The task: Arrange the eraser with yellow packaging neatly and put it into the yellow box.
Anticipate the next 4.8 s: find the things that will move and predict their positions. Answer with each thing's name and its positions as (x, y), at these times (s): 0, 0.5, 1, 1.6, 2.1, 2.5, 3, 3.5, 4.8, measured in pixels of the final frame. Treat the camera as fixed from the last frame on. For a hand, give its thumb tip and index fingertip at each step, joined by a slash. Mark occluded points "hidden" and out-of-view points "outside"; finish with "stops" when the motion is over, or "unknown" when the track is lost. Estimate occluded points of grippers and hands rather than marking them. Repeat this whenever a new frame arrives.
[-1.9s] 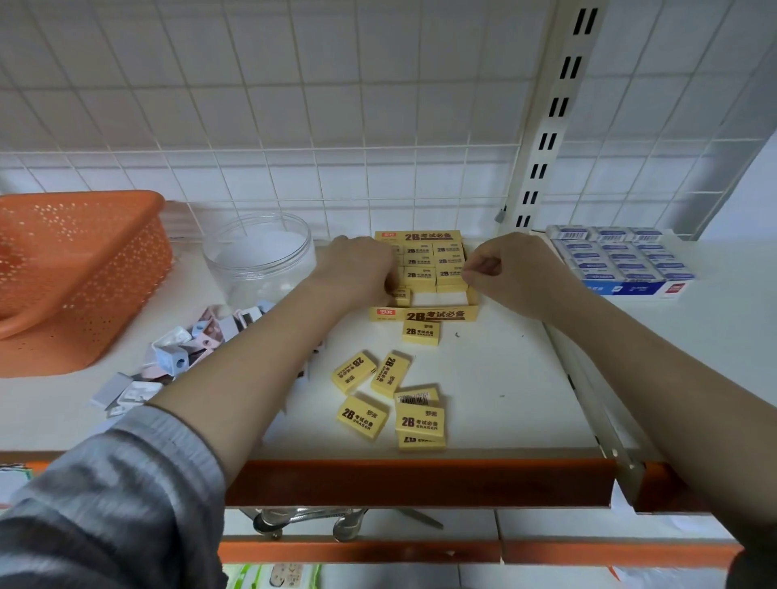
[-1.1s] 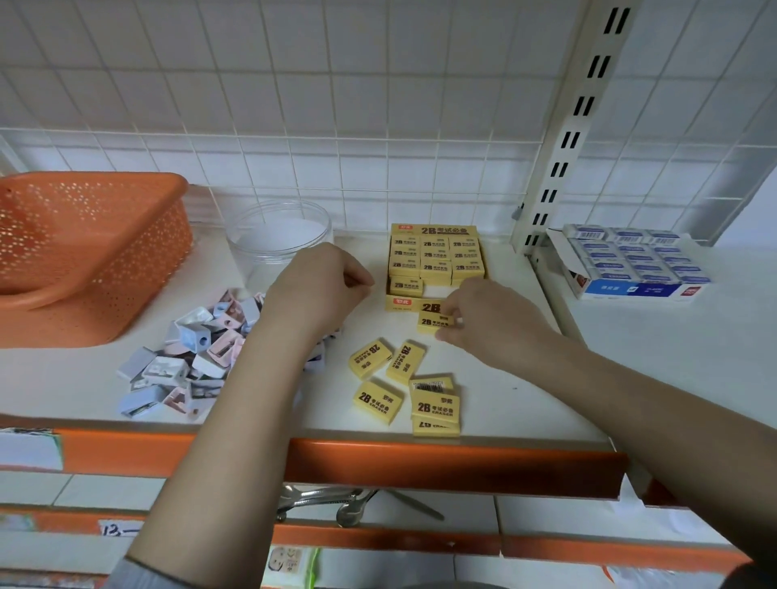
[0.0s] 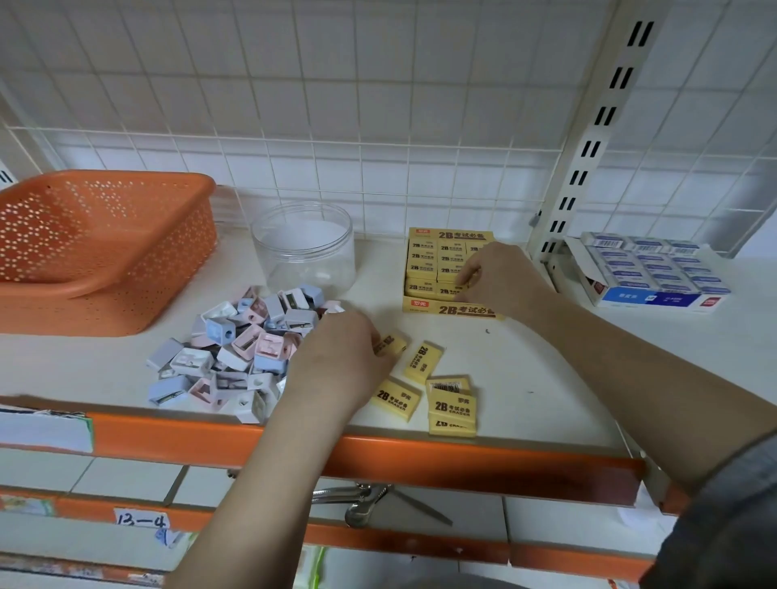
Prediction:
yellow 2B eraser: (390, 347) (421, 276) (457, 252) (464, 273) (454, 288) (453, 290) (456, 290) (456, 290) hidden
yellow 2B eraser: (422, 361) (422, 361) (422, 361) (424, 367) (425, 358) (415, 325) (438, 247) (461, 241) (458, 278)
yellow 2B eraser: (396, 397) (396, 397) (396, 397) (396, 397) (396, 397) (396, 397) (396, 397) (396, 397) (385, 337)
left hand: (397, 342)/(382, 353) (420, 280)/(420, 253) (465, 260)/(451, 238) (446, 340)/(412, 332) (431, 368)/(416, 335) (416, 334)/(417, 310) (439, 253)/(430, 231) (420, 356)/(428, 330) (396, 353)/(394, 326)
right hand: (454, 297)/(456, 284) (489, 276)/(485, 284) (481, 255)/(480, 263) (462, 254)/(447, 266) (447, 281)/(446, 268) (451, 291)/(446, 274) (481, 280)/(477, 285) (453, 242)/(452, 241) (442, 277)/(451, 265)

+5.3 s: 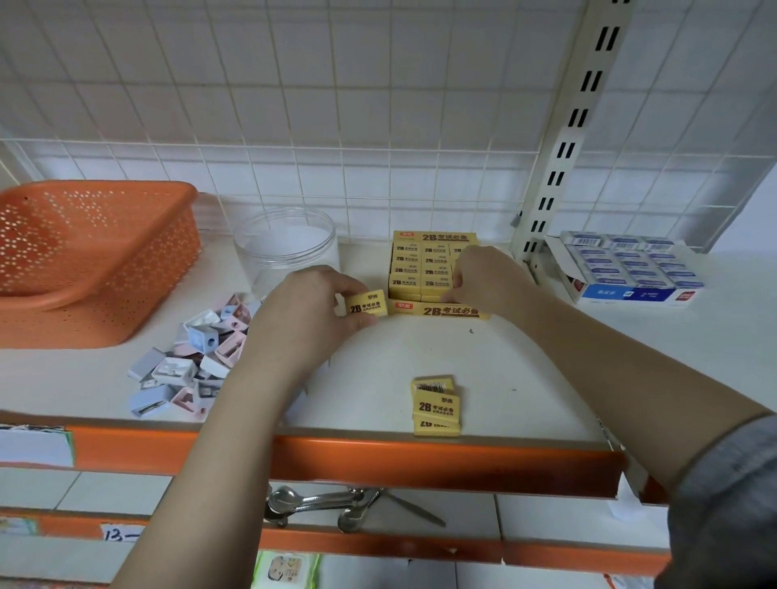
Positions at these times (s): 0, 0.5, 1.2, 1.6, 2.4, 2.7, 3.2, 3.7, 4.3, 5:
yellow 2B eraser: (365, 304) (444, 262) (467, 288) (473, 295) (473, 295) (473, 295) hidden hidden hidden hidden
yellow 2B eraser: (437, 407) (437, 407) (437, 407) (437, 407) (490, 356) (529, 300) (474, 281) (470, 289) stops
yellow 2B eraser: (433, 384) (433, 384) (433, 384) (433, 384) (433, 384) (438, 390) (426, 372) (413, 337) (403, 294) (480, 240)
left hand: (373, 313)/(371, 292) (457, 276)/(447, 246) (474, 294)/(468, 281) (451, 274)/(456, 268) (408, 351)/(414, 340) (436, 394)/(440, 368) (420, 380)/(431, 347) (404, 326)/(405, 327) (397, 298)/(401, 295) (444, 417)/(447, 381)
right hand: (438, 297)/(459, 293) (533, 280)/(532, 295) (545, 325)/(535, 329) (518, 332)/(510, 336) (477, 367)/(477, 346) (512, 306)/(519, 297) (469, 290)/(471, 271) (469, 282)/(466, 267) (489, 265)/(485, 270) (478, 229)/(478, 239)

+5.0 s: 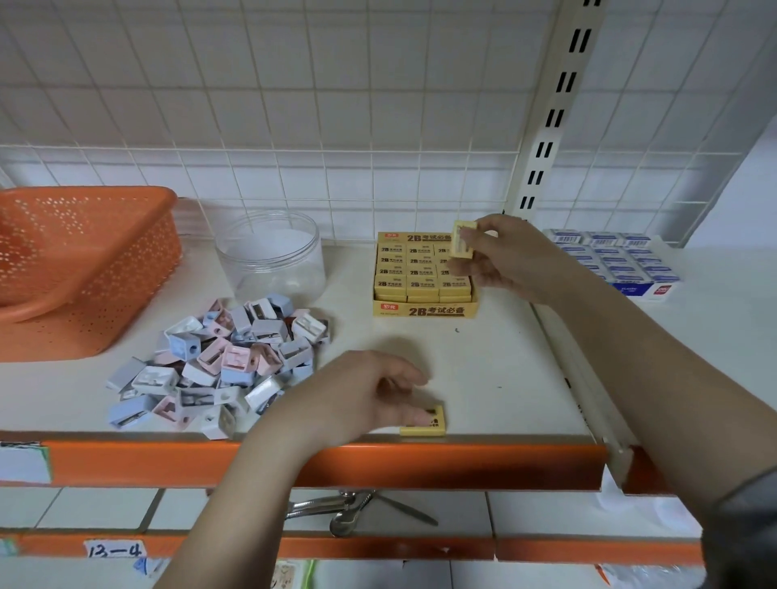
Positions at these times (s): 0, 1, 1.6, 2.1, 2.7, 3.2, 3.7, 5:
yellow 2B eraser: (463, 239) (405, 289) (390, 293) (390, 292) (383, 293) (385, 294) (384, 296) hidden
yellow 2B eraser: (424, 420) (363, 332) (358, 329) (342, 310) (331, 316) (328, 315) (384, 272) (391, 302)
left hand: (430, 417)/(433, 381) (375, 341)/(371, 333) (370, 330)/(364, 328) (357, 315)/(349, 300) (348, 319)/(347, 316) (324, 334)/(337, 311) (387, 280)/(394, 262) (334, 283)/(335, 299)
right hand: (461, 228)/(461, 239) (411, 277)/(414, 285) (403, 292)/(408, 287) (396, 294)/(410, 295) (399, 297)/(410, 298) (386, 302)/(405, 300) (441, 287)/(463, 293) (399, 290)/(409, 305)

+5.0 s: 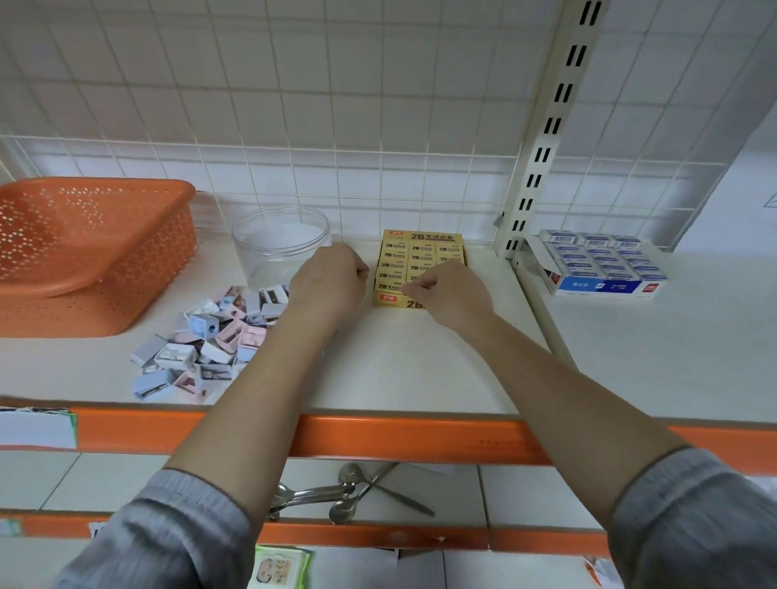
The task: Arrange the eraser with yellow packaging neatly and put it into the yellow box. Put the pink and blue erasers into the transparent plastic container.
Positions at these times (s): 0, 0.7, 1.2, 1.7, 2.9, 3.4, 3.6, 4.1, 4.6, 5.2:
white pencil sharpener: hidden hidden (319, 309) (319, 309) (318, 311) (322, 226) hidden hidden hidden hidden
blue pencil sharpener: (203, 325) (203, 325) (203, 325) (203, 325) (203, 325) (198, 328) (201, 328) (233, 208) (231, 267) (231, 267)
blue pencil sharpener: hidden hidden hidden hidden (271, 313) (271, 313) (271, 313) (271, 313) (273, 294) hidden
left hand: (344, 274)/(345, 287) (359, 262)/(356, 274) (389, 273)/(391, 292) (383, 264)/(398, 273) (188, 270)/(210, 261) (198, 340)/(224, 305) (204, 340)/(229, 308) (258, 210)/(255, 200) (237, 200)/(244, 194) (236, 347)/(241, 318)
right hand: (404, 282)/(413, 298) (463, 262)/(448, 267) (496, 284)/(501, 296) (529, 279)/(537, 301) (320, 314)/(339, 292) (303, 221)/(319, 215) (292, 228)/(313, 230) (286, 261)/(281, 266) (277, 299)/(284, 288) (298, 218)/(318, 223)

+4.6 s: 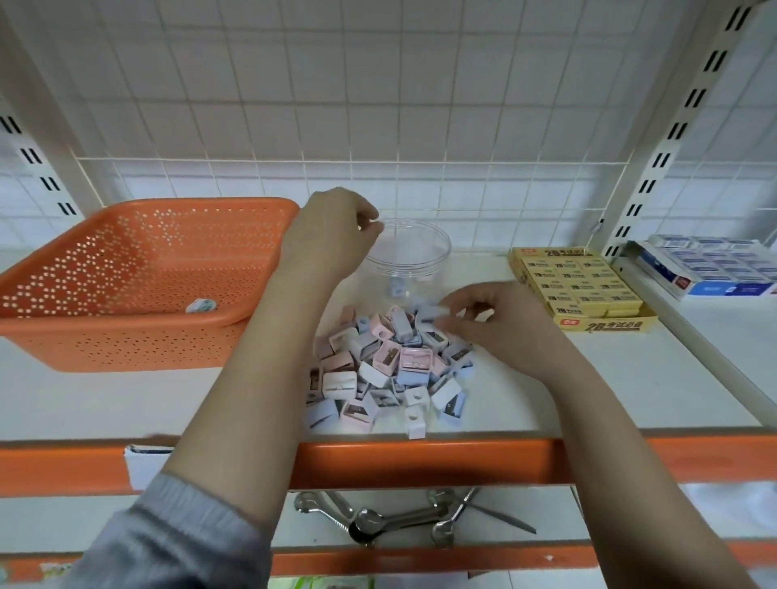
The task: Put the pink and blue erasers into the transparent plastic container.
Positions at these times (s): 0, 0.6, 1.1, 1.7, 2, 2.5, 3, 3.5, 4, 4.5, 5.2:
pink pencil sharpener: (387, 357) (386, 354) (394, 238) hidden hidden hidden hidden hidden hidden hidden hidden
pink pencil sharpener: (415, 359) (415, 359) (415, 360) (432, 285) (405, 220) hidden hidden hidden hidden hidden hidden
pink pencil sharpener: hidden hidden (382, 328) (382, 328) (381, 328) (381, 304) hidden hidden hidden hidden hidden
pink pencil sharpener: hidden hidden hidden hidden (460, 297) (460, 297) (468, 304) (440, 219) hidden hidden hidden
pale blue pencil sharpener: hidden hidden (402, 323) (402, 323) (402, 323) (402, 323) (402, 323) (402, 323) (400, 318) (410, 229) hidden
pale blue pencil sharpener: hidden hidden hidden (457, 352) (457, 352) (457, 352) (457, 352) (457, 352) (457, 352) (458, 350) (458, 241)
left hand: (378, 216)/(376, 209) (399, 370)/(391, 338) (400, 239)/(394, 228) (374, 277)/(378, 271) (395, 335)/(377, 329) (395, 307)/(392, 292) (408, 245)/(400, 233) (383, 282)/(379, 273) (414, 328)/(396, 341) (405, 233)/(402, 230) (396, 299)/(401, 293)
right hand: (434, 317)/(436, 305) (423, 232)/(436, 237) (420, 357)/(424, 335) (429, 292)/(428, 274) (401, 218)/(423, 222) (465, 252)/(476, 259) (462, 310)/(467, 309) (433, 220)/(440, 210) (446, 230)/(447, 228) (451, 354)/(454, 335) (457, 247)/(463, 235)

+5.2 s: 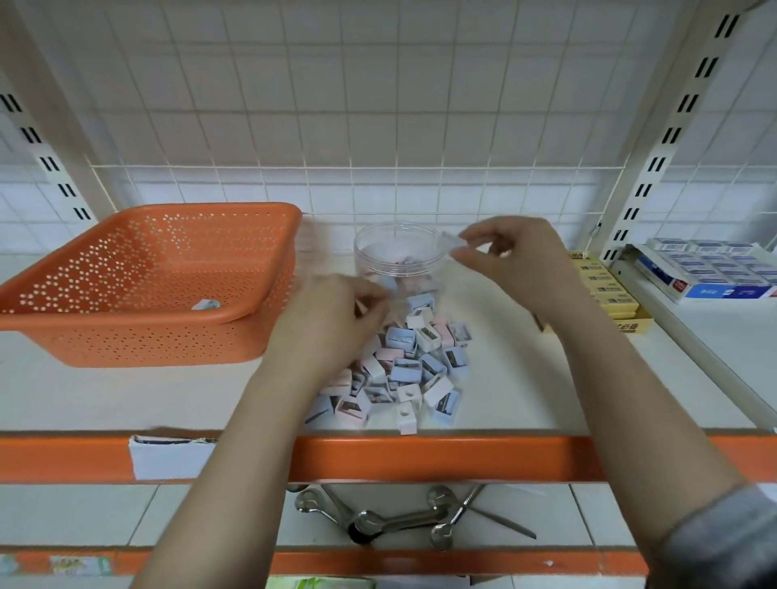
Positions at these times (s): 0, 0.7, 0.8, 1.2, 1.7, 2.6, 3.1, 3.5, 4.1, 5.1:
white pencil sharpener: (370, 346) (368, 307) (379, 264) hidden hidden hidden hidden hidden hidden hidden
white pencil sharpener: (437, 390) (437, 390) (437, 390) (438, 391) (445, 335) hidden hidden hidden hidden hidden
white pencil sharpener: (407, 418) (407, 418) (407, 418) (407, 418) (407, 418) (405, 422) (421, 319) (406, 239) hidden hidden
left hand: (390, 299)/(395, 293) (373, 309)/(372, 296) (382, 267)/(381, 252) (401, 256)/(398, 248) (391, 235)/(393, 236) (418, 418)/(418, 381) (418, 326)/(421, 310) (412, 222)/(404, 215) (356, 252)/(368, 256) (348, 325)/(338, 333)
right hand: (451, 248)/(456, 237) (443, 245)/(440, 245) (450, 266)/(446, 264) (438, 403)/(425, 368) (450, 340)/(448, 327) (436, 249)/(434, 255) (461, 310)/(456, 310) (444, 340)/(446, 337) (411, 322)/(422, 306) (418, 237)/(421, 239)

